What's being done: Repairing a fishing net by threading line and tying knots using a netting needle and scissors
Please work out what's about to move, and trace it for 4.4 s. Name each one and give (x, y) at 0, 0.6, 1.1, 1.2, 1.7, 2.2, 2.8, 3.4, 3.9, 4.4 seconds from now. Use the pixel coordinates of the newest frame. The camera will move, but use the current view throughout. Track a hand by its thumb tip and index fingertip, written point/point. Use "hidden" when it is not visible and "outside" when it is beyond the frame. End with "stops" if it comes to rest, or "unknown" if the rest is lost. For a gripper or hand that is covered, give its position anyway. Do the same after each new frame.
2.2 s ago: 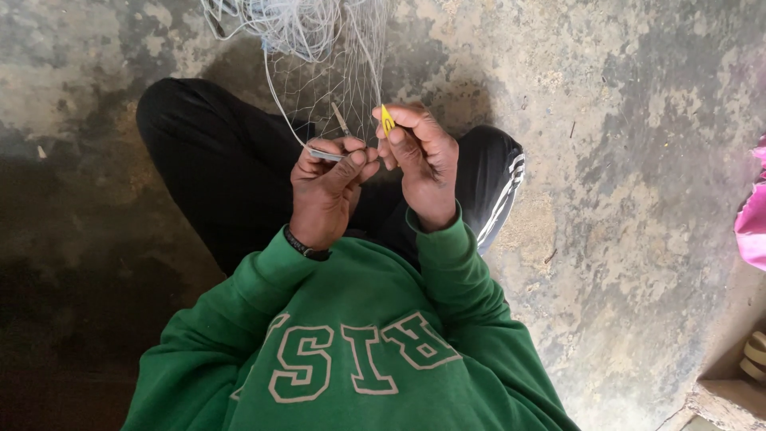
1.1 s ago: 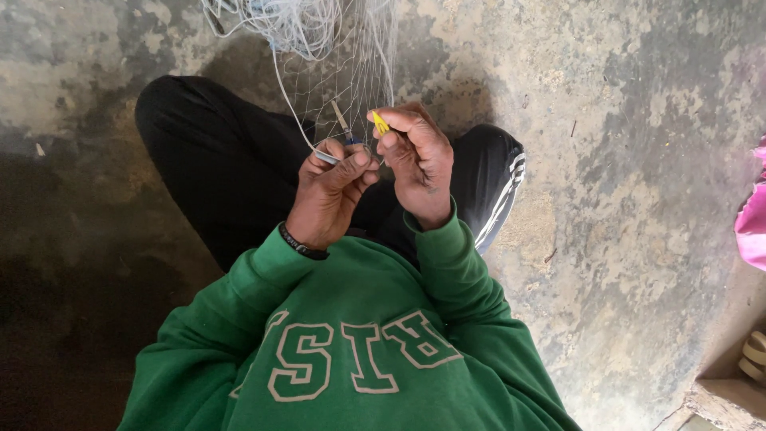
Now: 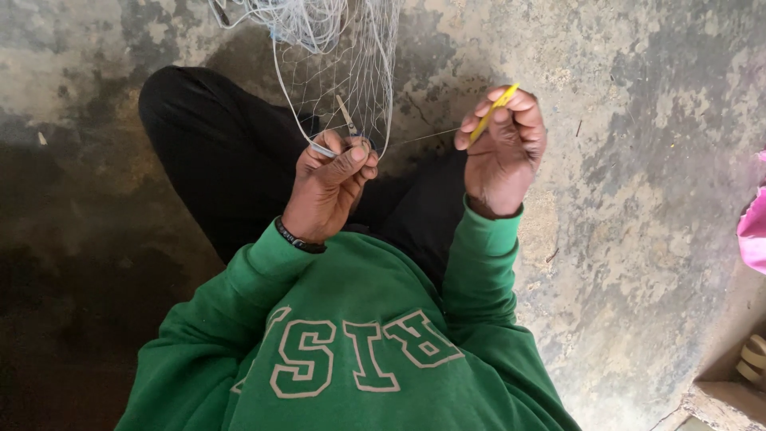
yellow netting needle: (493, 113) (528, 117) (534, 117) (534, 117) (470, 140) (384, 151) (392, 147) (367, 156) (429, 143) (383, 147)
left hand: (362, 153)/(343, 156) (361, 153)/(342, 156) (361, 151)/(340, 154) (360, 151)/(340, 154) (365, 156)/(337, 163) (364, 163)/(335, 171) (363, 161)/(334, 168) (373, 166)/(348, 174) (357, 156)/(335, 159) (359, 156)/(337, 160)
right hand: (504, 109)/(495, 96) (541, 111)/(538, 99) (548, 113)/(546, 101) (549, 112)/(548, 100) (476, 143)/(460, 138) (388, 146)/(382, 145) (392, 141)/(392, 143) (359, 159)/(356, 134) (435, 138)/(424, 133) (391, 144)/(390, 136)

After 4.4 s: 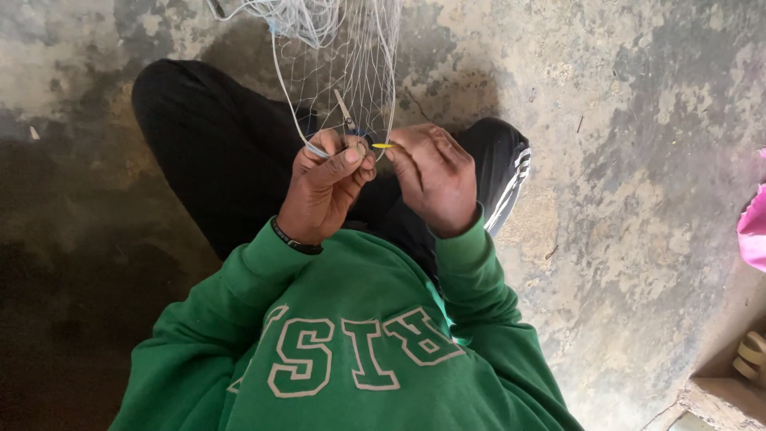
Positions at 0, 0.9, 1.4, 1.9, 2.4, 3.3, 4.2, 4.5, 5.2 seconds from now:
yellow netting needle: (383, 146) (404, 217) (388, 167) (419, 183) (385, 165) (412, 303) (384, 169) (371, 174) (352, 277)
left hand: (358, 155)/(335, 159) (366, 166)/(343, 168) (374, 172)/(350, 176) (364, 160)/(347, 163) (364, 163)/(347, 165) (368, 166)/(350, 166) (347, 173)/(341, 177) (347, 173)/(344, 180) (341, 161)/(343, 157)
right hand: (391, 144)/(390, 136) (408, 224)/(396, 227) (387, 165)/(393, 164) (420, 195)/(411, 180) (398, 160)/(392, 161) (412, 306)/(400, 315) (385, 166)/(378, 158) (377, 171)/(374, 172) (368, 300)/(337, 296)

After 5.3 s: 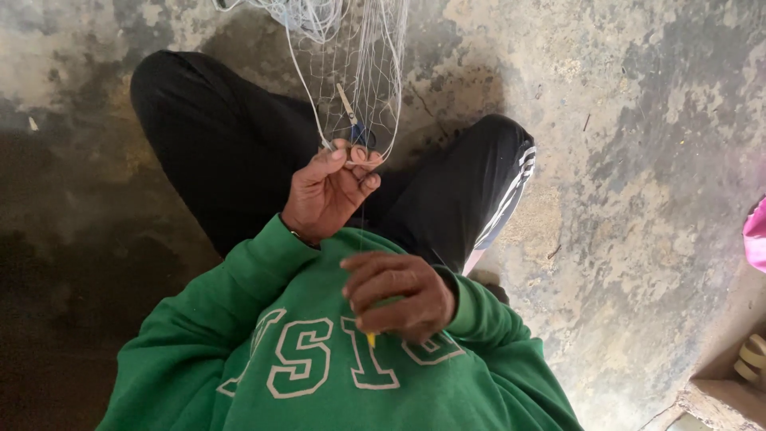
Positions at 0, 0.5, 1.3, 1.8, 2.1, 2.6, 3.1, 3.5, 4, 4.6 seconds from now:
yellow netting needle: (370, 332) (556, 304) (498, 238) (418, 262) (394, 223) (395, 176) (437, 185) (386, 149) (414, 150) (386, 316)
left hand: (341, 156)/(344, 147) (343, 156)/(346, 155) (323, 147)/(336, 158) (326, 150)/(338, 159) (359, 181)/(336, 165) (380, 189)/(345, 180) (378, 181)/(346, 182) (383, 187)/(351, 184) (389, 186)/(360, 181) (379, 173)/(361, 164)
right hand: (379, 321)/(348, 329) (591, 315)/(589, 342) (506, 243)/(495, 237) (425, 255)/(410, 254) (396, 215)/(390, 211) (395, 180)/(409, 156) (456, 196)/(444, 174) (396, 153)/(387, 126) (401, 153)/(407, 144) (389, 306)/(374, 307)

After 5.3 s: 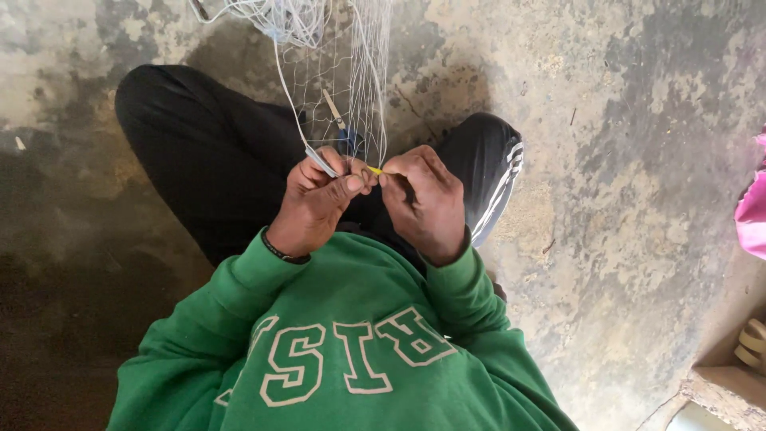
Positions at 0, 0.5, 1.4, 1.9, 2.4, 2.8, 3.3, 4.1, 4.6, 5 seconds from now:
yellow netting needle: (377, 171) (361, 182) (395, 270) (393, 275) (367, 283) (374, 324) (374, 188) (350, 177) (372, 268) (373, 182)
white fishing net with rope: (333, 69) (338, 69) (312, 62) (333, 67) (339, 70) (328, 67) (327, 70) (337, 68) (321, 69) (320, 67)
left hand: (362, 181)/(343, 174) (362, 178)/(346, 172) (322, 159)/(312, 144) (332, 165)/(330, 148) (343, 171)/(341, 155) (360, 179)/(340, 155) (333, 152)/(341, 173) (350, 155)/(352, 162) (373, 183)/(352, 170) (341, 171)/(339, 170)
right hand: (383, 170)/(382, 173) (355, 180)/(354, 171) (390, 269)/(382, 268) (389, 279)/(383, 275) (365, 280)/(353, 282) (371, 320)/(364, 327) (389, 191)/(376, 187) (359, 173)/(353, 174) (394, 256)/(377, 259) (380, 173)/(377, 168)

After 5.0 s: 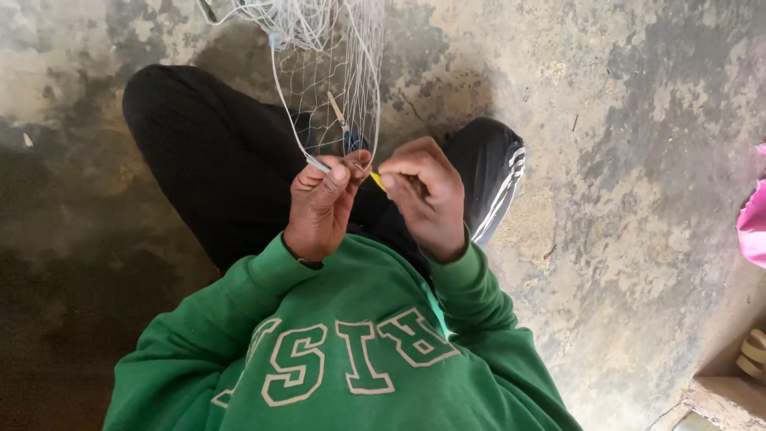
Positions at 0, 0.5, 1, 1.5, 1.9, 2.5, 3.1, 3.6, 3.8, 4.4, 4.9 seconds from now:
yellow netting needle: (378, 181) (386, 156) (371, 179) (353, 194) (357, 280) (454, 305) (454, 259) (314, 208) (311, 196) (316, 191) (311, 189)
white fishing net with rope: (328, 67) (330, 66) (334, 69) (338, 65) (304, 61) (318, 65) (320, 65) (316, 65) (317, 65) (313, 58) (300, 55)
left hand: (346, 170)/(344, 170) (344, 177)/(345, 175) (319, 164)/(344, 176) (334, 162)/(347, 171) (314, 163)/(315, 154) (317, 158)/(321, 161) (348, 171)/(328, 147) (304, 155)/(311, 133) (290, 146)/(311, 137) (314, 141)/(318, 140) (307, 137)/(316, 134)
right hand: (386, 172)/(383, 167) (390, 170)/(393, 153) (370, 182)/(370, 177) (354, 189)/(348, 179) (365, 301)/(340, 302) (465, 340)/(459, 337) (469, 286)/(476, 277) (346, 207)/(358, 205) (339, 198)/(352, 200) (327, 139)/(341, 129) (351, 152)/(361, 149)

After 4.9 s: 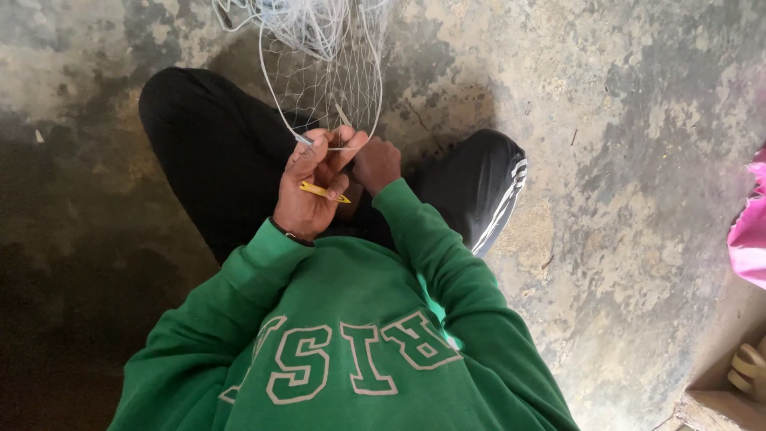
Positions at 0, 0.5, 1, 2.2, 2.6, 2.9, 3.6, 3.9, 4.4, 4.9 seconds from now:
yellow netting needle: (323, 192) (315, 186) (318, 187) (320, 191) (318, 190) (313, 186) (313, 190) (321, 188) (337, 195) (284, 190)
blue-handled scissors: (346, 122) (384, 146) (366, 196) (370, 182) (369, 185) (407, 141) (357, 158) stops
white fishing net with rope: (320, 63) (317, 60) (315, 62) (316, 67) (313, 67) (315, 66) (321, 61) (334, 62) (344, 55) (336, 69)
left hand: (322, 141)/(330, 139) (302, 129)/(316, 130) (301, 131)/(314, 132) (304, 134)/(317, 138) (299, 134)/(315, 136) (290, 129)/(307, 136) (295, 131)/(314, 140) (308, 129)/(324, 140) (334, 138)/(347, 143) (254, 135)/(274, 143)
right hand: (358, 159)/(367, 156) (382, 157)/(386, 140) (376, 227)/(355, 201) (382, 196)/(369, 198) (381, 204)/(369, 199) (402, 165)/(398, 147) (375, 122)/(351, 119) (373, 136)/(368, 142) (361, 148)/(358, 146) (534, 60)/(527, 60)

